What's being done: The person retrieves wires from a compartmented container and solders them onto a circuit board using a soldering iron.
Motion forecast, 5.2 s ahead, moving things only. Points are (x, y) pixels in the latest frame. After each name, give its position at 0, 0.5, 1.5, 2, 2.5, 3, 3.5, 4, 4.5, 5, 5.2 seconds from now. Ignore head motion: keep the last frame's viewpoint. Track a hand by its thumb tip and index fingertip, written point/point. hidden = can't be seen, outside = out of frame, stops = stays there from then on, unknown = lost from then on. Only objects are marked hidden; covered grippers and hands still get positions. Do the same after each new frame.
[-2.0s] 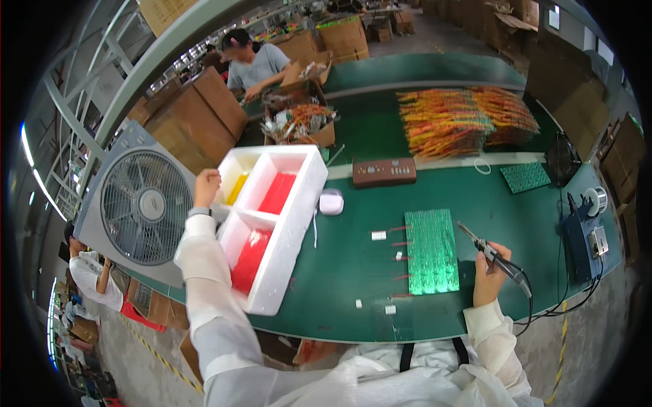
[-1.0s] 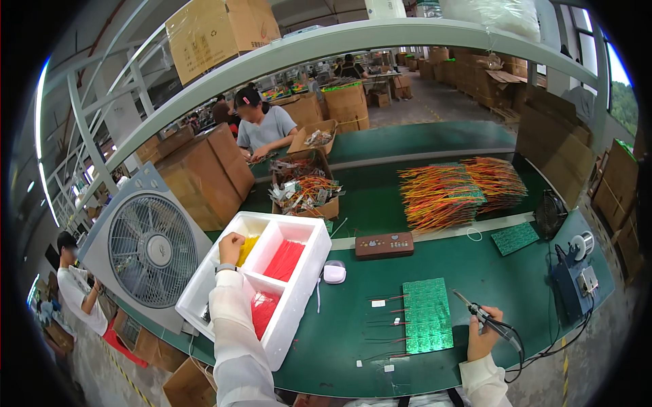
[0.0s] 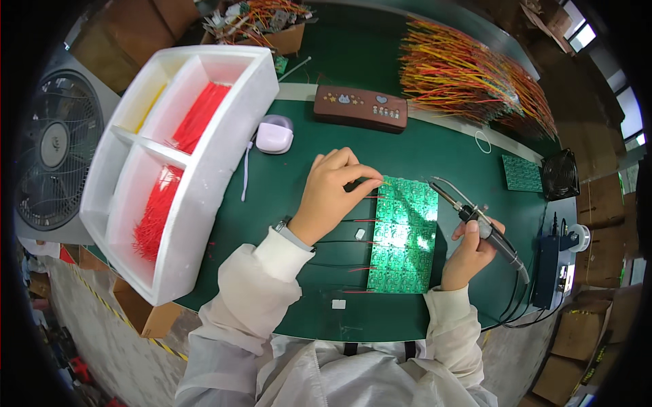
soldering iron: (483, 228) (461, 235) (454, 231) (453, 230) (453, 230) (454, 229) (450, 229) (474, 228) (492, 233) (454, 264) (452, 263)
yellow wire: (362, 180) (372, 189) (373, 191) (373, 191) (373, 191) (373, 192) (373, 192) (354, 184) (339, 202) stops
left hand: (370, 181)/(369, 175) (381, 191)/(380, 186) stops
right hand: (469, 219)/(479, 216) (447, 232)/(464, 233) (443, 230)/(458, 230) (441, 230)/(456, 230) (441, 228)/(454, 228) (439, 227)/(455, 223) (437, 229)/(456, 223) (471, 231)/(482, 227) (492, 238)/(497, 226) (439, 251)/(460, 246) (437, 255)/(459, 249)

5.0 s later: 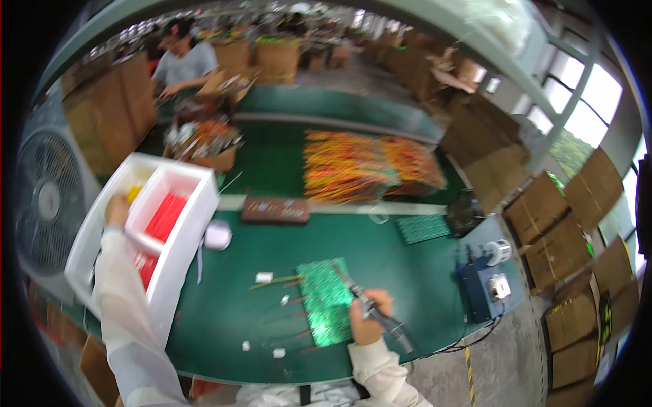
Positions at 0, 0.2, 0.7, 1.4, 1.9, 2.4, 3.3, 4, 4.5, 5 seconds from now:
soldering iron: (371, 308) (369, 308) (362, 310) (354, 305) (368, 301) (381, 302) (375, 306) stops
yellow wire: hidden hidden hidden (127, 155) (265, 273) (288, 283) (300, 289) stops
yellow wire: hidden hidden hidden (127, 155) (259, 271) (248, 279) stops
left hand: (129, 191)/(129, 185) (142, 197)/(139, 192) (145, 195)/(139, 192) (128, 163)/(128, 158) (252, 274)/(255, 269) (281, 289)/(281, 285) (312, 294)/(314, 289) (312, 295)/(313, 290) unknown
right hand: (357, 301)/(370, 294) (355, 304)/(371, 296) (347, 305)/(363, 297) (341, 300)/(353, 293) (355, 299)/(367, 292) (365, 302)/(378, 294) (368, 302)/(379, 305) stops

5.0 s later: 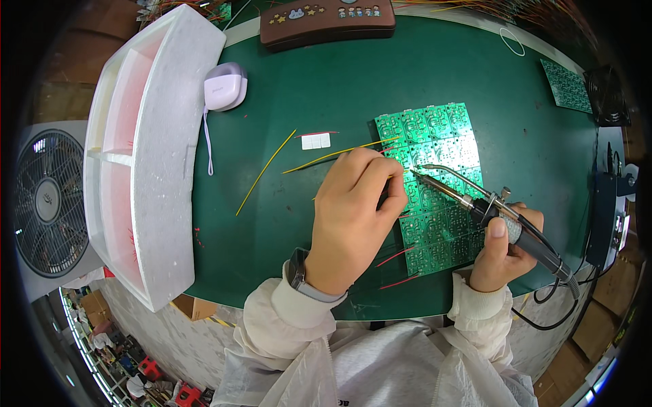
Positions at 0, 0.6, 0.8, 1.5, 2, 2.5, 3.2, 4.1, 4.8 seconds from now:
soldering iron: (500, 220) (494, 223) (494, 224) (493, 228) (537, 209) (520, 218) (505, 247) (499, 248) (497, 247)
yellow wire: (367, 179) (364, 180) (363, 180) (364, 180) (359, 180) (342, 185) stops
yellow wire: (265, 170) (265, 170) (265, 170) (265, 170) (265, 170) (265, 170) (375, 204) (380, 205) (382, 204)
left hand: (390, 179)/(393, 175) (390, 180)/(393, 173) (391, 178)/(394, 173) (390, 179)/(393, 175) (394, 180)/(396, 173) (280, 149)/(276, 138) (392, 204)/(399, 196) (397, 203)/(400, 197) (398, 203)/(400, 198)
right hand: (492, 220)/(506, 213) (482, 229)/(502, 214) (481, 232)/(501, 214) (475, 231)/(499, 211) (538, 227)/(548, 201) (513, 231)/(531, 214) (502, 256)/(517, 244) (488, 254)/(505, 244) (489, 251)/(503, 242)

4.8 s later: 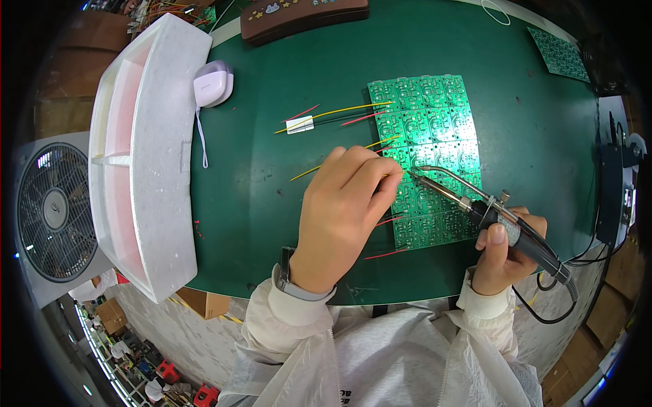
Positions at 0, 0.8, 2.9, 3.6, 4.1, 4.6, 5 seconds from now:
soldering iron: (498, 221) (488, 240) (489, 236) (535, 209) (530, 202) (529, 203) (525, 204)
yellow wire: (372, 181) (370, 181) (362, 187) (330, 184) stops
left hand: (389, 180)/(390, 173) (388, 180)/(392, 174) (393, 179)/(395, 173) (427, 249)/(448, 219) (84, 106)/(84, 99) (132, 95)/(131, 95) (118, 97)/(118, 95)
right hand: (489, 225)/(504, 216) (465, 245)/(497, 223) (466, 237)/(498, 218) (522, 209)/(543, 198) (522, 202)/(539, 191) (516, 202)/(535, 193) (511, 200)/(529, 190)

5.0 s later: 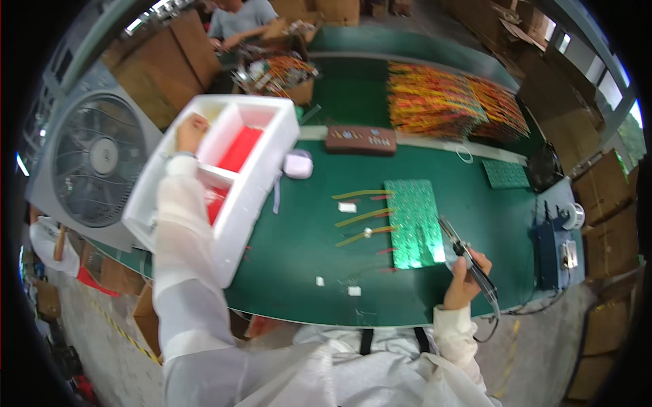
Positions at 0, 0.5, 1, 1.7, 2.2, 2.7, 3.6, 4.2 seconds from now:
soldering iron: (469, 260) (462, 267) (457, 264) (465, 272) (457, 270) (456, 269) (455, 271) (449, 274)
yellow wire: hidden (205, 108) (309, 248) (371, 253) (376, 250) stops
yellow wire: hidden (205, 108) (306, 248) stops
yellow wire: hidden (205, 108) (304, 249) stops
left hand: (202, 126)/(203, 124) (207, 114)/(205, 112) (320, 251)/(319, 246) (392, 255)/(392, 252) (392, 250)/(393, 245) stops
right hand: (459, 259)/(470, 253) (452, 264)/(463, 256) (448, 266)/(462, 256) (459, 272)/(468, 267) (449, 269)/(458, 270) (448, 268)/(457, 269) (446, 271)/(454, 269) (438, 277)/(450, 264)

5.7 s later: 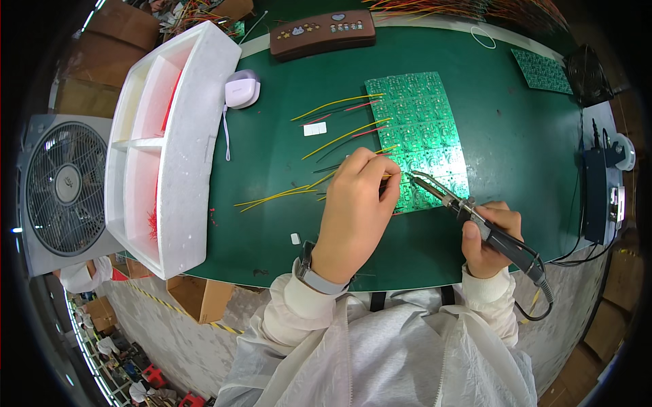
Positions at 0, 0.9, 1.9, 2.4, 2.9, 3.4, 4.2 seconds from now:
soldering iron: (479, 222) (477, 223) (505, 207) (507, 210) (498, 223) (492, 230) (489, 231)
yellow wire: (365, 184) (365, 184) (350, 181) stops
yellow wire: (279, 194) (279, 194) (279, 194) (283, 192) (382, 218) (380, 200) (385, 202)
left hand: (392, 178)/(391, 171) (392, 179)/(391, 174) (412, 211)/(413, 181) (298, 196)/(296, 191) (380, 220)/(381, 213) (397, 200)/(398, 194) (397, 203)/(394, 198)
right hand: (460, 223)/(483, 210) (458, 222)/(480, 209) (498, 212)/(514, 202) (499, 212)/(515, 202) (494, 226)/(505, 214) (481, 235)/(494, 226) (479, 232)/(491, 231)

